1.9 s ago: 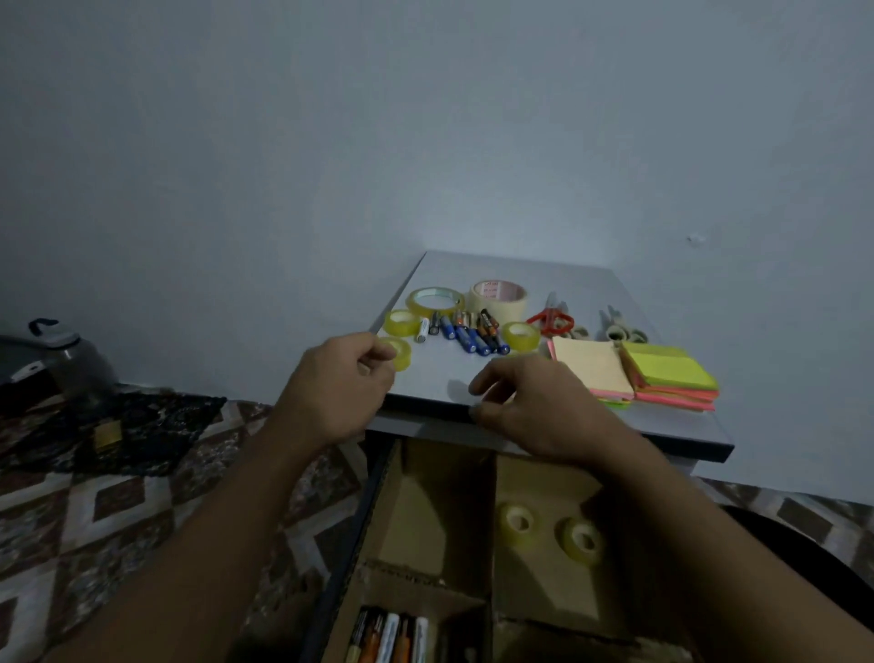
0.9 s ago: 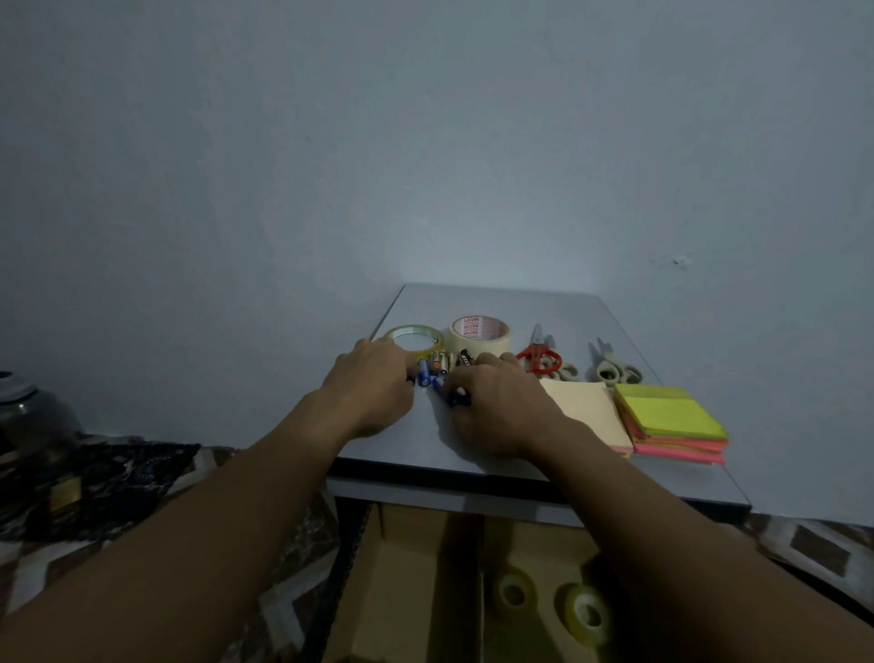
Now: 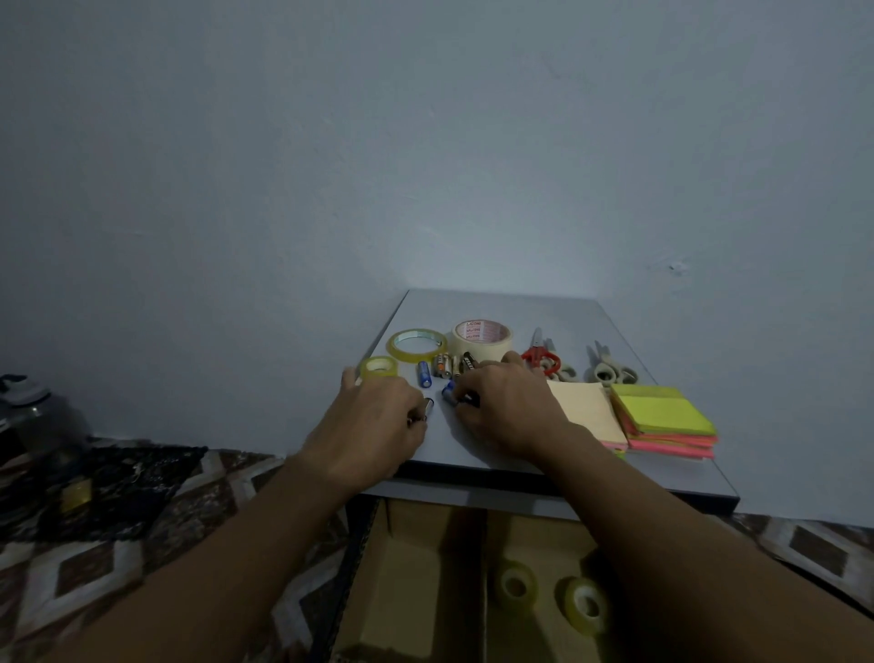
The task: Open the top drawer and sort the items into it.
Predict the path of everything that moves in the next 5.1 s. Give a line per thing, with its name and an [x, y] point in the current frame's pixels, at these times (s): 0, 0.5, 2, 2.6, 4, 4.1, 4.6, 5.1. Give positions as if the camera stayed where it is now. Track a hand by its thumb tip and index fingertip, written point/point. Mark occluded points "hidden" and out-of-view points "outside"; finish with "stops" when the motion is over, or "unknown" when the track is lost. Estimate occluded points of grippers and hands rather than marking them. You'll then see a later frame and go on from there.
white and black batteries: [425, 407] [417, 446] outside outside hidden hidden hidden hidden
bunch of blue batteries: [456, 395] [452, 401] [474, 450] [502, 519] outside outside hidden hidden
left hand: [427, 409]/[417, 421] [420, 457]/[406, 461] outside outside [321, 610]/[328, 626] [322, 609]/[328, 624] [327, 609]/[335, 627] [326, 611]/[333, 630]
right hand: [452, 394]/[453, 391] [448, 402]/[458, 405] [479, 457]/[492, 447] [500, 519]/[515, 510] outside outside outside outside

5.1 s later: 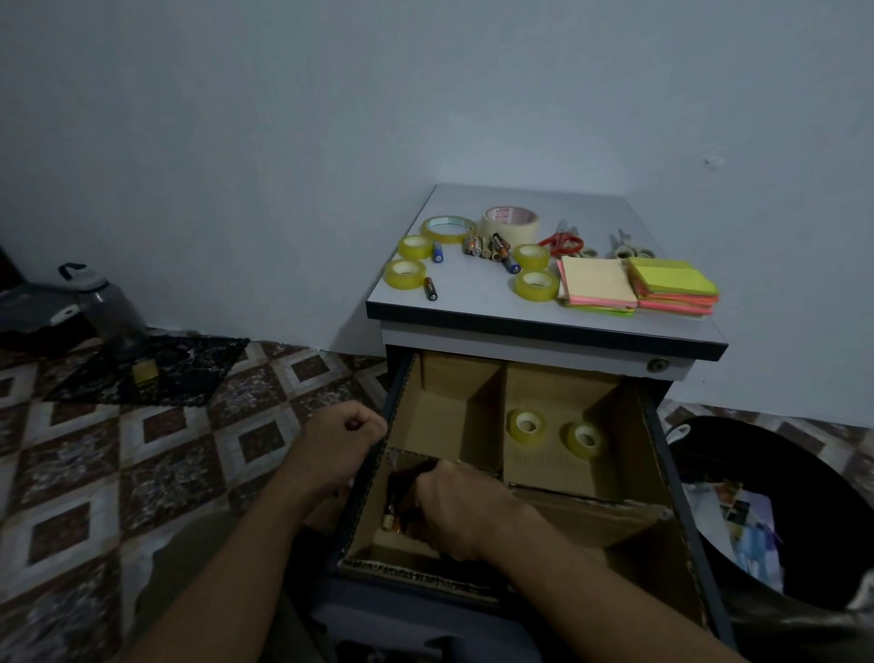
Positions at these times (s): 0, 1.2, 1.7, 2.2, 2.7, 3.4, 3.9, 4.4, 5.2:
blue and black-orange batteries: [430, 288] [430, 288] [445, 274] [458, 262] [456, 258] [461, 264] [460, 270] [463, 287] [454, 292]
blue and orange batteries: [507, 260] [507, 260] [507, 260] [509, 250] [504, 253] [477, 279] [485, 272] stops
left hand: [380, 418]/[387, 430] [406, 323]/[412, 319] [455, 278]/[448, 285] [463, 256]/[454, 243] [459, 252]/[454, 256] [461, 254]/[455, 262] [463, 263]/[449, 269] [468, 276]/[451, 282] [446, 294]/[443, 299]
right hand: [418, 513]/[429, 505] [491, 331]/[482, 335] [535, 240]/[530, 250] [516, 251]/[509, 253] [508, 258]/[498, 250] [481, 269]/[478, 264] [481, 268]/[488, 271] [487, 266]/[498, 269] [484, 272]/[488, 260]

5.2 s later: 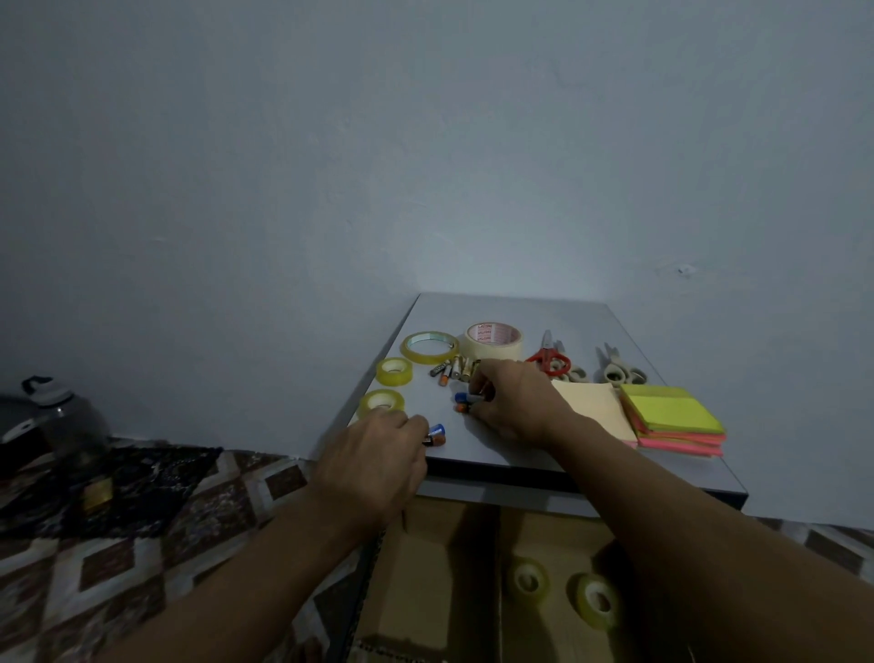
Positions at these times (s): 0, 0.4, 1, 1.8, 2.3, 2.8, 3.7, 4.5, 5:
blue and black-orange batteries: [434, 435] [426, 442] [412, 526] outside outside hidden hidden hidden hidden
blue and orange batteries: [466, 402] [466, 403] [483, 391] [529, 507] [531, 546] [456, 654] outside outside hidden
left hand: [425, 439]/[421, 443] [418, 439]/[416, 440] [405, 540]/[395, 541] outside outside [348, 609]/[370, 605] [338, 589]/[350, 585] [336, 576]/[349, 588] [410, 389]/[419, 375]
right hand: [467, 403]/[471, 388] [468, 402]/[469, 397] [485, 399]/[496, 391] [525, 508]/[537, 499] [529, 545]/[539, 536] [460, 650]/[467, 637] outside outside [503, 400]/[494, 379]

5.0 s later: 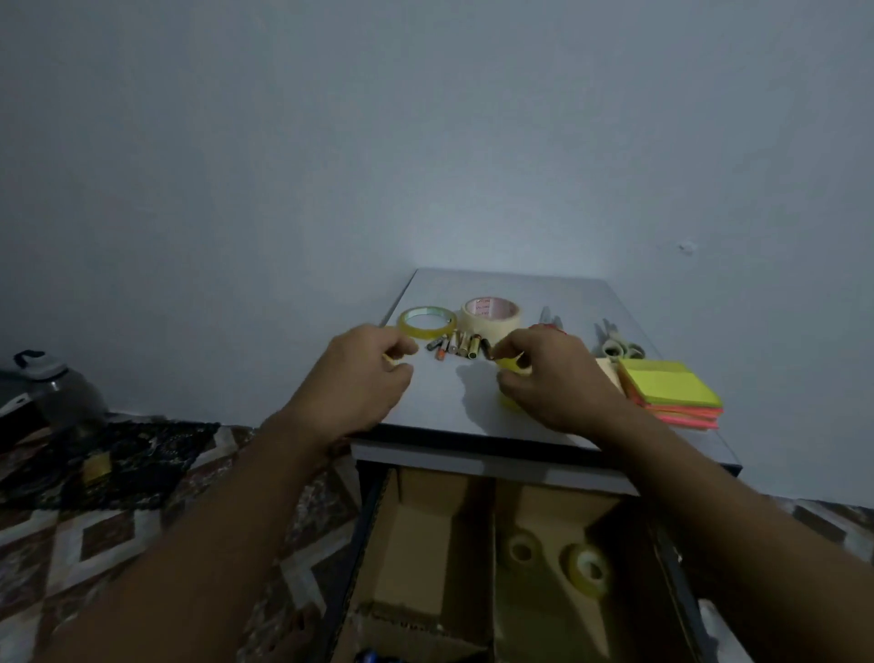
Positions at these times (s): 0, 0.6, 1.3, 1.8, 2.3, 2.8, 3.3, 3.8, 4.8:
silver and orange batteries: [445, 344] [449, 341] [449, 349] [444, 359] [445, 368] [442, 366] [453, 394] [449, 409] [421, 405]
black and yellow batteries: [474, 346] [473, 344] [472, 351] [471, 356] [470, 359] [473, 358] [473, 359] [469, 362] [453, 358]
left hand: [407, 360]/[416, 346] [441, 346]/[450, 339] [441, 347]/[452, 346] [444, 358]/[449, 364] [458, 366]/[455, 372] [454, 370]/[450, 372] [446, 406]/[452, 398] [438, 425]/[451, 413] [404, 412]/[415, 415]
right hand: [501, 372]/[492, 352] [474, 352]/[472, 347] [468, 351]/[459, 348] [469, 357]/[460, 353] [474, 356]/[459, 347] [479, 358]/[462, 349] [483, 360]/[459, 353] [472, 365]/[455, 360] [456, 359]/[456, 350]

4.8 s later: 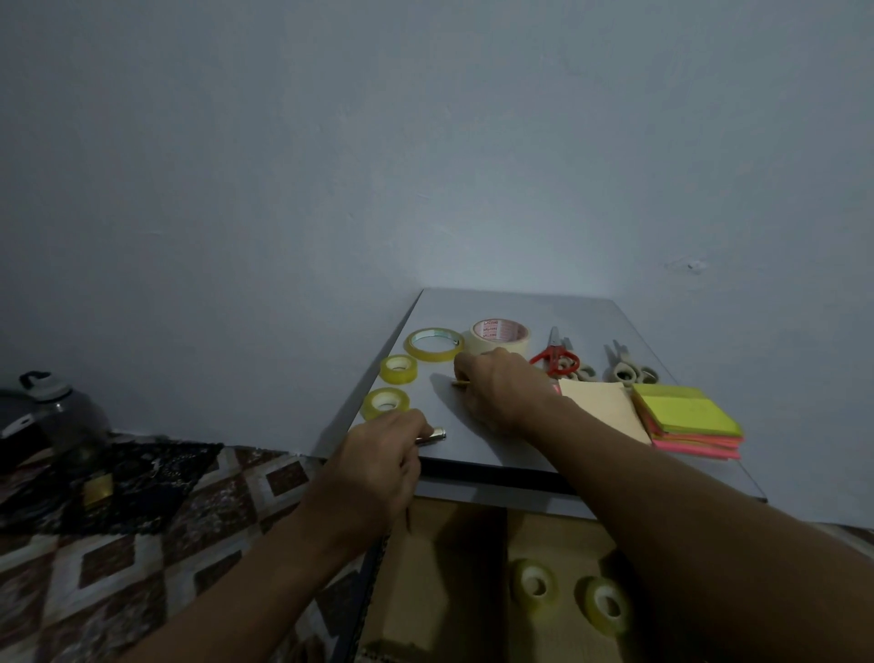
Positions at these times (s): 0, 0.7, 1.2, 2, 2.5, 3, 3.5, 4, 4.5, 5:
silver and orange batteries: [432, 436] [430, 443] [411, 447] outside outside outside outside hidden hidden hidden
black and yellow batteries: [462, 383] [462, 383] [461, 376] [504, 482] [501, 531] [508, 561] [503, 588] outside outside outside
left hand: [413, 443]/[425, 445] [415, 440]/[424, 437] [416, 448]/[419, 444] outside outside outside [374, 658]/outside [317, 618]/[349, 622] stops
right hand: [466, 384]/[465, 375] [464, 380]/[457, 357] [476, 371]/[470, 367] [508, 501]/[522, 483] [505, 545]/[515, 524] [513, 577]/[524, 553] [511, 611]/[520, 584] outside outside outside

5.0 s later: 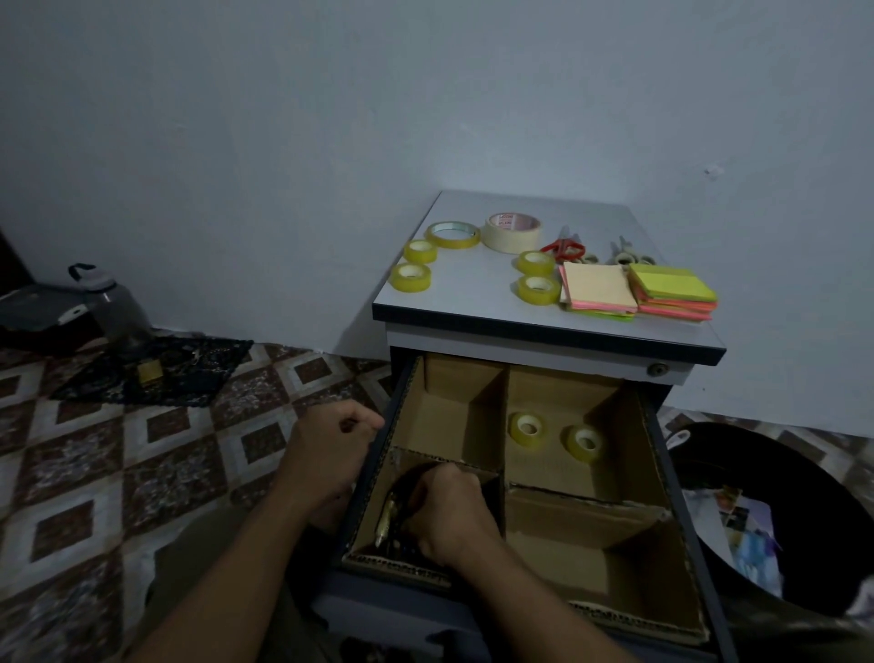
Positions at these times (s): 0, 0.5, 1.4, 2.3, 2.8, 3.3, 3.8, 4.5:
black and yellow batteries: [392, 514] [396, 511] [400, 508] [414, 512] [414, 512] hidden hidden hidden
small yellow tape roll: [410, 278] [410, 278] [410, 278] [410, 278] [410, 278] [410, 278] [410, 276] [418, 235]
small yellow tape roll: [538, 288] [538, 288] [538, 288] [538, 288] [538, 288] [538, 288] [534, 290] [536, 242]
left hand: [362, 422]/[386, 425] [363, 422]/[386, 426] [361, 421]/[384, 427] [363, 420]/[384, 426] [367, 417]/[388, 422] [396, 348]/[412, 342] [432, 280]/[403, 239] [434, 246]/[420, 221]
right hand: [415, 528]/[416, 508] [415, 525]/[409, 534] [414, 522]/[419, 510] [440, 524]/[439, 507] [437, 531]/[433, 512] [471, 411]/[457, 415] [531, 274]/[544, 253] [530, 245]/[538, 223]

